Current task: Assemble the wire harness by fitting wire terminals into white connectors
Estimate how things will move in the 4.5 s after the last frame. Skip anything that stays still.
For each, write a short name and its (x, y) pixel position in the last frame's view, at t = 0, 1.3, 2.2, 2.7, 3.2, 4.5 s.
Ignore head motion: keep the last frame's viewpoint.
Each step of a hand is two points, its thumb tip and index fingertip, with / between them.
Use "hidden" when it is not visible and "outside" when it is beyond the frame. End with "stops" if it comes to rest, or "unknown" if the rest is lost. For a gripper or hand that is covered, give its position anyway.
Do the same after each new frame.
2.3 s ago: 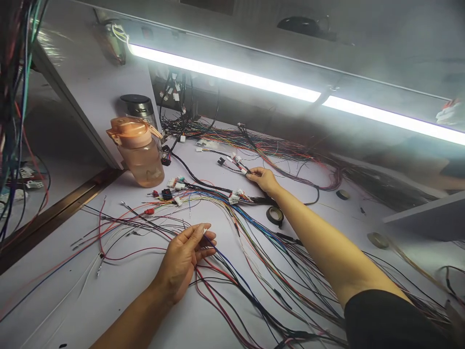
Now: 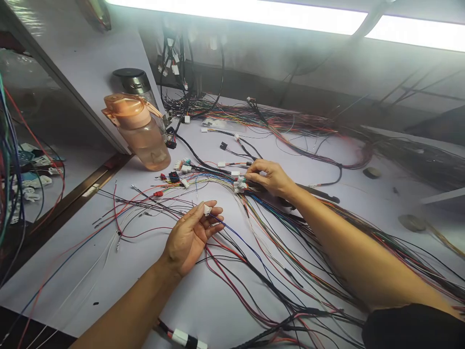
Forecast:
small white connector with blue wire: (206, 209) (208, 209) (181, 250) outside outside (192, 333)
bundle of long white wires: (102, 254) (102, 254) (102, 254) (102, 254) (102, 254) (299, 234)
left hand: (204, 206)/(214, 203) (205, 205)/(215, 202) (179, 239)/(193, 244) outside outside/(179, 331) (189, 337)/(206, 316)
right hand: (246, 176)/(247, 177) (243, 163)/(247, 170) outside/(310, 344) outside outside (344, 329)/(327, 309)

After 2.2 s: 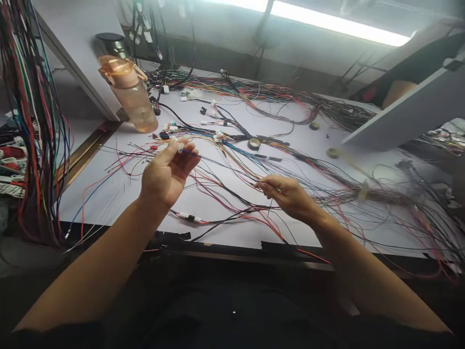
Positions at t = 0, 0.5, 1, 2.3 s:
small white connector with blue wire: (180, 147) (186, 215) (180, 208) (193, 190)
bundle of long white wires: (113, 201) (113, 201) (113, 201) (260, 164)
left hand: (178, 142)/(187, 142) (185, 211)/(192, 206) (182, 206)/(185, 203) (191, 187)/(199, 186)
right hand: (257, 186)/(256, 193) (268, 230)/(262, 231) (264, 224)/(255, 217) (262, 165)/(260, 169)

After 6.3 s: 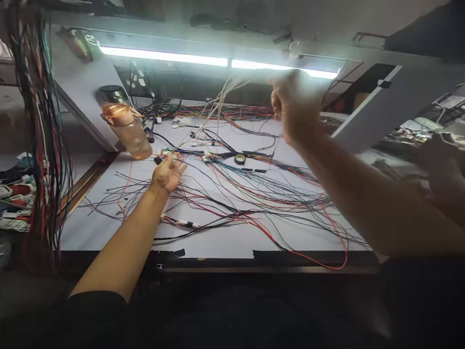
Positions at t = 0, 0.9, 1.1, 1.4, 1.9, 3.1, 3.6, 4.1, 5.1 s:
small white connector with blue wire: (174, 157) (150, 162) (157, 161) (160, 162) (164, 166) hidden (176, 168) (172, 168) (170, 171)
bundle of long white wires: (269, 82) (244, 125) (252, 111) (219, 120) (210, 65) (212, 96) (238, 96) (224, 114) (252, 84)
left hand: (169, 154)/(174, 155) (146, 160)/(149, 158) (150, 161)/(152, 159) (157, 160)/(159, 158) (167, 163)/(166, 165) unknown
right hand: (269, 76)/(271, 92) (244, 124)/(247, 132) (252, 109)/(253, 115) (220, 121)/(223, 129) (216, 70)/(216, 75) (214, 85)/(212, 100) (238, 97)/(237, 105) (225, 115)/(225, 121) (254, 81)/(248, 87)

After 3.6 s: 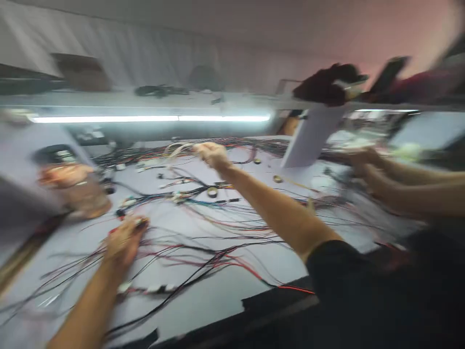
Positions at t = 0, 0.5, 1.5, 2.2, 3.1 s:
small white connector with blue wire: (139, 223) (134, 226) (132, 228) (127, 226) (137, 224)
bundle of long white wires: (193, 146) (183, 163) (202, 136) (234, 209) (170, 214)
left hand: (137, 218)/(136, 220) (136, 225)/(143, 222) (132, 224)/(139, 224) (126, 224)/(129, 223) (133, 224)/(139, 222)
right hand: (193, 147)/(194, 153) (184, 163)/(185, 168) (203, 134)/(199, 139) (231, 207)/(238, 208) (167, 218)/(171, 217)

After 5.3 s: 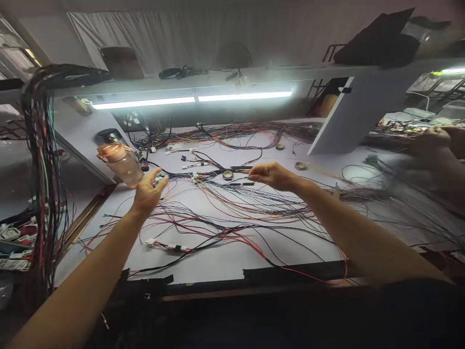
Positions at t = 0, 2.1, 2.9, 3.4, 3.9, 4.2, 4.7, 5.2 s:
bundle of long white wires: (246, 172) (266, 67) (293, 147) (258, 230) (238, 244) (205, 251) (200, 254) (199, 255)
left hand: (171, 179)/(165, 170) (205, 211)/(218, 193) unknown
right hand: (249, 180)/(250, 183) (269, 42)/(276, 65) (312, 160)/(311, 165) unknown

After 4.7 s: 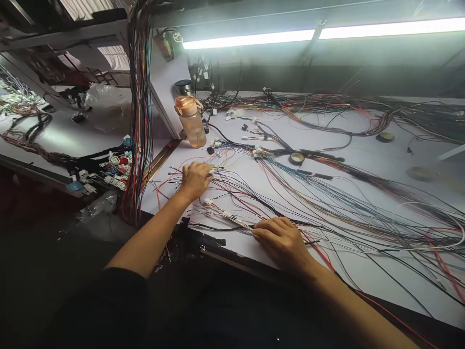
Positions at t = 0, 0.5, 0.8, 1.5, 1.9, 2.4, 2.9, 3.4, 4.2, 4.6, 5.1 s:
small white connector with blue wire: (211, 171) (216, 173) (211, 208) (200, 202) (201, 203) (204, 206) (203, 208) (205, 208) (184, 200) (184, 202) (183, 204)
bundle of long white wires: (253, 229) (253, 230) (247, 224) (231, 218) (232, 219) (224, 218) (220, 215) (223, 214) (232, 226) (224, 219) (216, 211)
left hand: (212, 177)/(216, 171) (215, 178)/(216, 174) (211, 215)/(210, 206) (200, 206)/(200, 201) (201, 206)/(202, 201) (203, 207)/(205, 203) (201, 208)/(206, 204) (203, 209)/(207, 206) (184, 202)/(183, 197) (182, 204)/(183, 199) (182, 205)/(183, 201)
right hand: (259, 235)/(255, 235) (260, 236)/(255, 235) (251, 228)/(247, 225) (230, 222)/(232, 221) (231, 219)/(233, 222) (222, 219)/(222, 216) (220, 214)/(220, 216) (222, 213)/(222, 217) (231, 228)/(232, 228) (223, 218)/(222, 215) (212, 209)/(215, 211)

